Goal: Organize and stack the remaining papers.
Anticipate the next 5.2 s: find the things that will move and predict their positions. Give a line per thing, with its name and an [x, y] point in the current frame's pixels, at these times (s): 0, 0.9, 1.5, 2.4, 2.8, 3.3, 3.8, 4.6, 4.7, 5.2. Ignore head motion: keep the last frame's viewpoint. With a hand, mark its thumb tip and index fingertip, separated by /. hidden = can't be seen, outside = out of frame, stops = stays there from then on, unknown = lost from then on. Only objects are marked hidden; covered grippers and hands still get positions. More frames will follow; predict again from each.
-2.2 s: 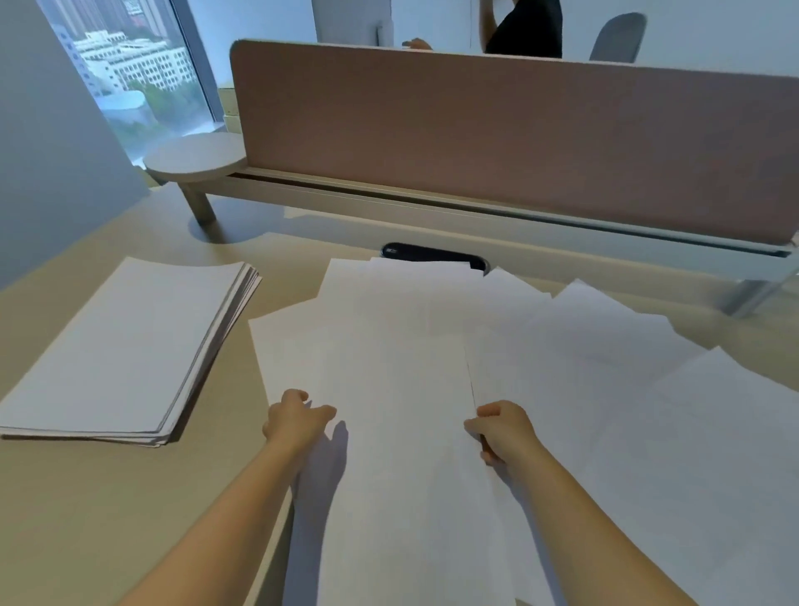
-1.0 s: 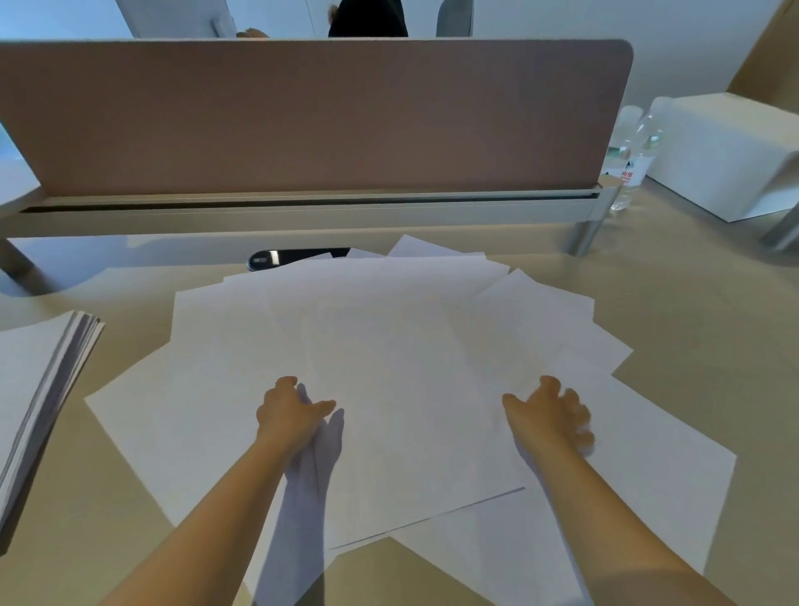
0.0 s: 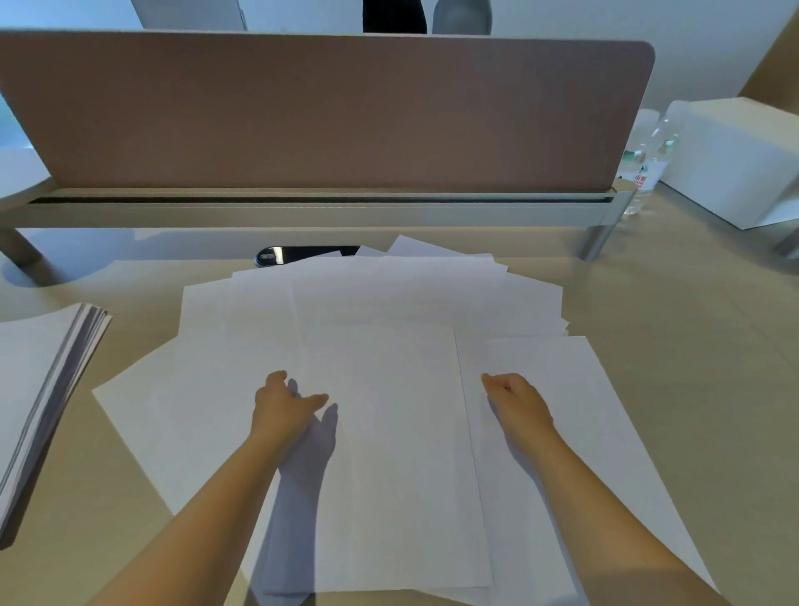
bunch of white paper sheets: [393, 444] [419, 442] [412, 441] [413, 378] [409, 374] [404, 392] [399, 419] [359, 377] [366, 392] [357, 348]
left hand: [325, 390]/[282, 371] [345, 403]/[333, 397] [341, 423]/[333, 426] [341, 326]/[295, 307] [367, 338]/[330, 293] [357, 359]/[307, 316] [335, 399]/[283, 394] [271, 413]/[283, 401] [286, 428]/[292, 425] [275, 373]/[270, 382]
right hand: [478, 376]/[480, 394] [502, 382]/[518, 368] [472, 398]/[470, 391] [477, 347]/[530, 331] [453, 359]/[493, 312] [440, 355]/[462, 330] [441, 396]/[449, 384] [419, 355]/[403, 346] [433, 375]/[420, 374] [419, 330]/[407, 304]

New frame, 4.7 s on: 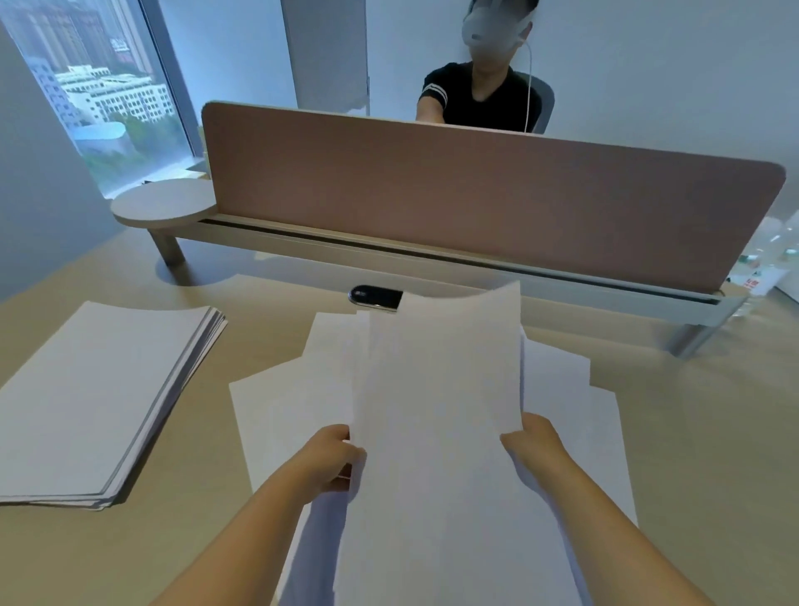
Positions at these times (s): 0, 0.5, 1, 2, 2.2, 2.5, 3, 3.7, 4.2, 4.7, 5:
bunch of white paper sheets: [434, 444] [439, 402] [427, 259] [423, 330] [417, 357] [425, 360] [417, 354] [421, 345] [437, 343] [391, 334] [255, 352]
left hand: [357, 460]/[363, 459] [360, 406]/[355, 414] [323, 283]/[333, 271] [347, 311]/[340, 286] [351, 292]/[334, 262] [364, 332]/[350, 299] [368, 363]/[353, 326] [364, 356]/[362, 330] [391, 389]/[376, 360] [328, 370]/[329, 364] [178, 362]/[194, 355]
right hand: [502, 443]/[490, 439] [500, 397]/[491, 369] [498, 299]/[496, 297] [479, 304]/[486, 284] [472, 295]/[483, 266] [484, 312]/[491, 296] [481, 322]/[489, 313] [483, 301]/[487, 286] [474, 372]/[482, 355] [449, 340]/[447, 330] [338, 337]/[329, 340]

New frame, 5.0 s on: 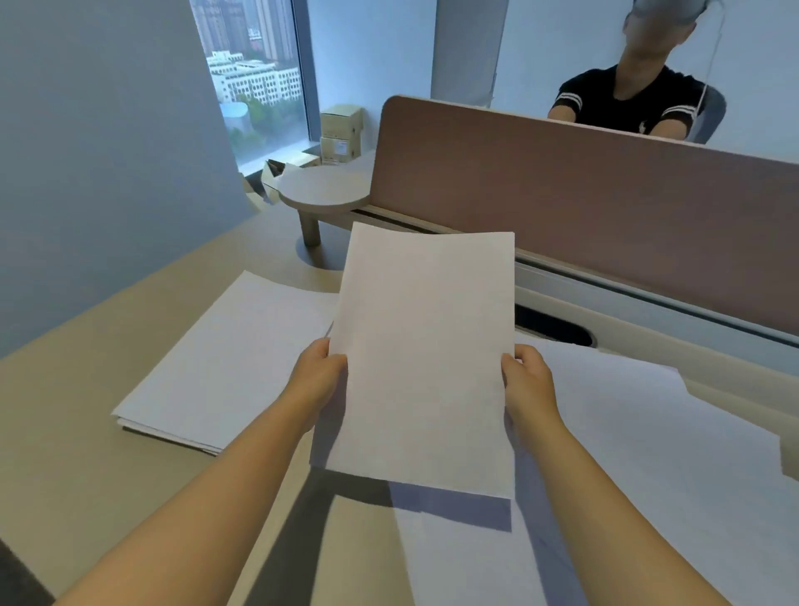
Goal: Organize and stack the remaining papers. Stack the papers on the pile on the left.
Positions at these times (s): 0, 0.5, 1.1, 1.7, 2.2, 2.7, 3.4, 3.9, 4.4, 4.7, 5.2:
bunch of white paper sheets: [422, 360] [242, 352] [235, 354] hidden hidden hidden hidden hidden hidden hidden hidden
bunch of white paper sheets: [599, 475] [599, 475] [599, 475] [486, 476] [486, 478] [483, 464] [473, 473] [479, 461] [481, 503] [486, 502] [488, 504]
left hand: [341, 352]/[352, 346] [184, 336]/[196, 326] [287, 347]/[294, 341] [435, 445]/[391, 424] [460, 427]/[420, 393] [471, 441]/[432, 402] [448, 480]/[417, 457] [438, 468]/[440, 488] [424, 407]/[441, 425] [445, 408]/[421, 413] [481, 415]/[447, 390]
right hand: [499, 358]/[493, 361] [321, 368]/[316, 362] [397, 372]/[390, 374] [634, 495]/[677, 486] [640, 494]/[666, 467] [624, 507]/[657, 469] [617, 502]/[613, 492] [625, 502]/[609, 498] [622, 529]/[613, 513] [620, 515]/[625, 505] [626, 475]/[682, 460]

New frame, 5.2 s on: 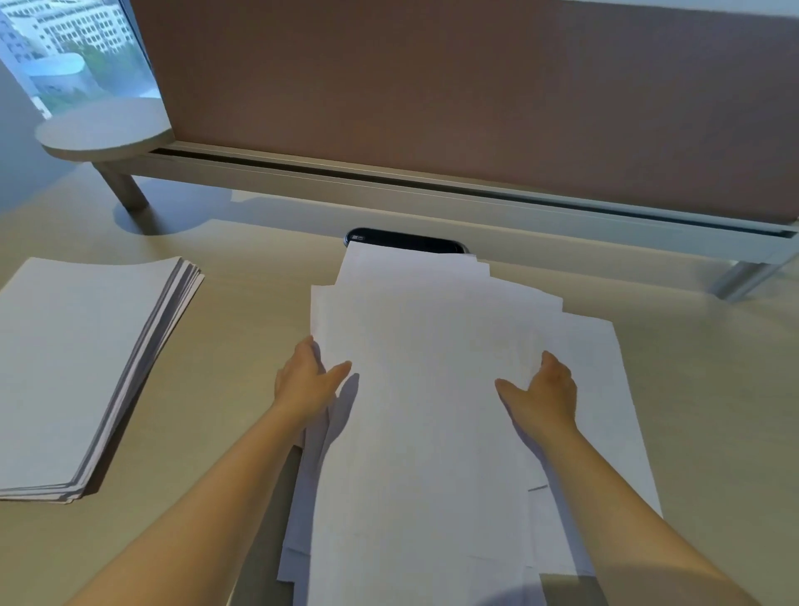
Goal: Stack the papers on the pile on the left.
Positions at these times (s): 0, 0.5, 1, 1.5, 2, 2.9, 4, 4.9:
bunch of white paper sheets: [418, 431] [418, 419] [419, 438] [380, 448] [366, 295] [392, 329] [401, 293] [40, 361]
bunch of white paper sheets: [587, 387] [544, 348] [533, 359] [453, 575] stops
left hand: [346, 358]/[312, 340] [333, 362]/[299, 347] [339, 401]/[301, 391] [301, 417]/[279, 419] [278, 306]/[277, 281] [308, 292]/[297, 271] [347, 365]/[328, 345] outside
right hand: [496, 377]/[545, 348] [517, 378]/[564, 354] [515, 387]/[535, 374] [444, 416]/[434, 404] [461, 288]/[454, 266] [471, 290]/[477, 263] [448, 344]/[454, 325] [149, 358]/[118, 361]

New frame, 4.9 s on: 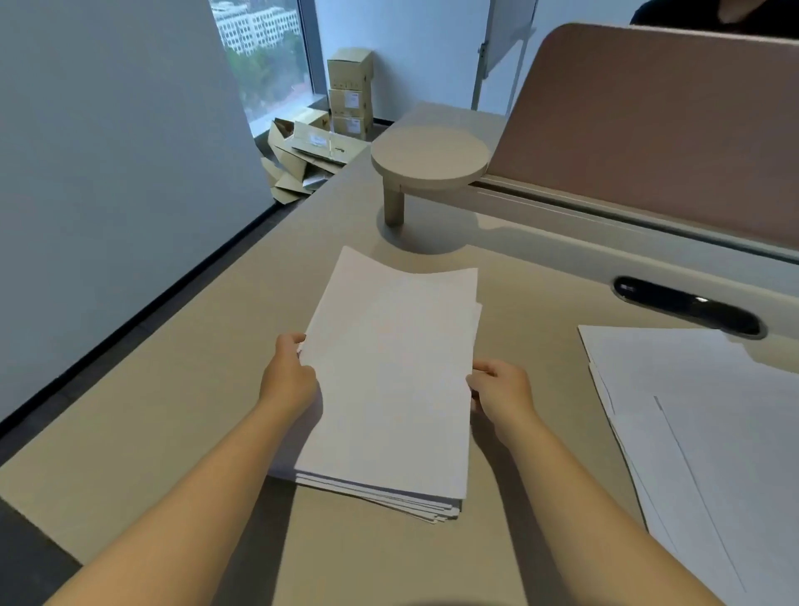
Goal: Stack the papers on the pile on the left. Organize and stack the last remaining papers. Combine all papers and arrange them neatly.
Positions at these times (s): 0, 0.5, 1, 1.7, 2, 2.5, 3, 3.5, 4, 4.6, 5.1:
bunch of white paper sheets: [705, 450] [705, 450] [726, 517] [715, 512] [718, 532] [731, 522] outside outside [795, 397] [615, 370] [393, 368]
left hand: [296, 366]/[300, 337] [400, 354]/[387, 330] [624, 442]/[575, 416] [660, 440]/[604, 421] [675, 476]/[611, 460] [692, 494]/[686, 455] outside [796, 411]/[750, 357] [767, 413]/[748, 369] [557, 360]/[545, 340] [309, 344]/[313, 337]
right hand: [475, 390]/[457, 389] [560, 391]/[550, 380] outside outside outside outside outside outside outside [743, 393]/[710, 364] [460, 344]/[481, 360]

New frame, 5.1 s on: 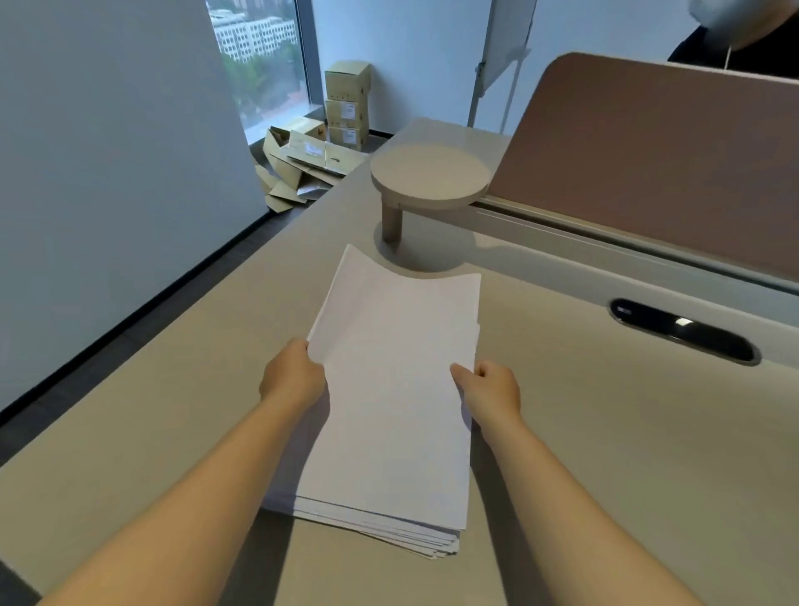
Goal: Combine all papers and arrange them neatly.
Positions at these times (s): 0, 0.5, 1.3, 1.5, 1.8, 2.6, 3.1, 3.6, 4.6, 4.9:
thick stack of white paper: [375, 525] [379, 409] [470, 461] [561, 523] [609, 592] outside outside outside outside outside
left hand: [304, 365]/[308, 357] [314, 374]/[294, 365] [399, 422]/[385, 404] [477, 467]/[464, 449] [508, 487]/[491, 470] [681, 588]/[646, 548] outside/[727, 538] [756, 569]/[735, 521] outside/[688, 509] [703, 570]/[697, 540]
right hand: [459, 367]/[481, 386] [438, 387]/[446, 389] [532, 440]/[551, 429] [630, 505]/[628, 472] [670, 558]/[675, 514] outside outside outside outside outside

